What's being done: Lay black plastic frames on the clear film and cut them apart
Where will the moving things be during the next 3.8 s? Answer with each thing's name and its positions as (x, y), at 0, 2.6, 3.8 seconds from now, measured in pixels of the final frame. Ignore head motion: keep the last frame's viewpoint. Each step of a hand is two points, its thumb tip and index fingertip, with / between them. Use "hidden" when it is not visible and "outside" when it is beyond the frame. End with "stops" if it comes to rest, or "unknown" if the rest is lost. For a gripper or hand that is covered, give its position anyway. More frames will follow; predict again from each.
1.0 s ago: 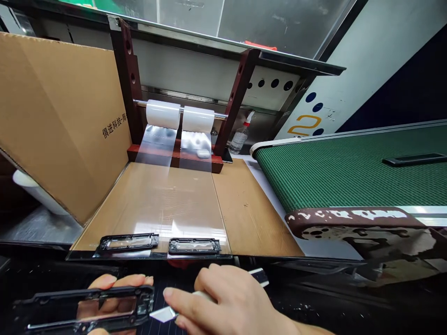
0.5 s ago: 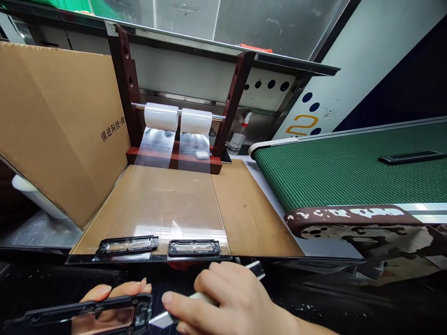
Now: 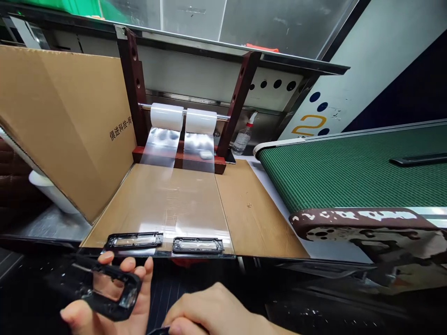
black plastic frame: (95, 284) (213, 272) (200, 226)
left hand: (63, 306)/(106, 256) (185, 231)/(207, 248) (190, 202)/(192, 211)
right hand: (165, 329)/(166, 324) (248, 265)/(235, 249) (215, 234)/(211, 221)

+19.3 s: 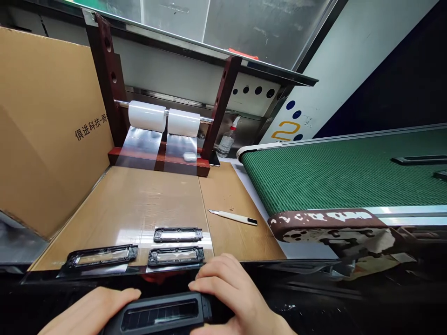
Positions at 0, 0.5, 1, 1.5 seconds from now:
black plastic frame: (159, 315) (149, 329) (135, 263) (128, 228)
right hand: outside/(192, 287) (176, 324)/(169, 320) outside/(160, 326) (138, 237)/(138, 220)

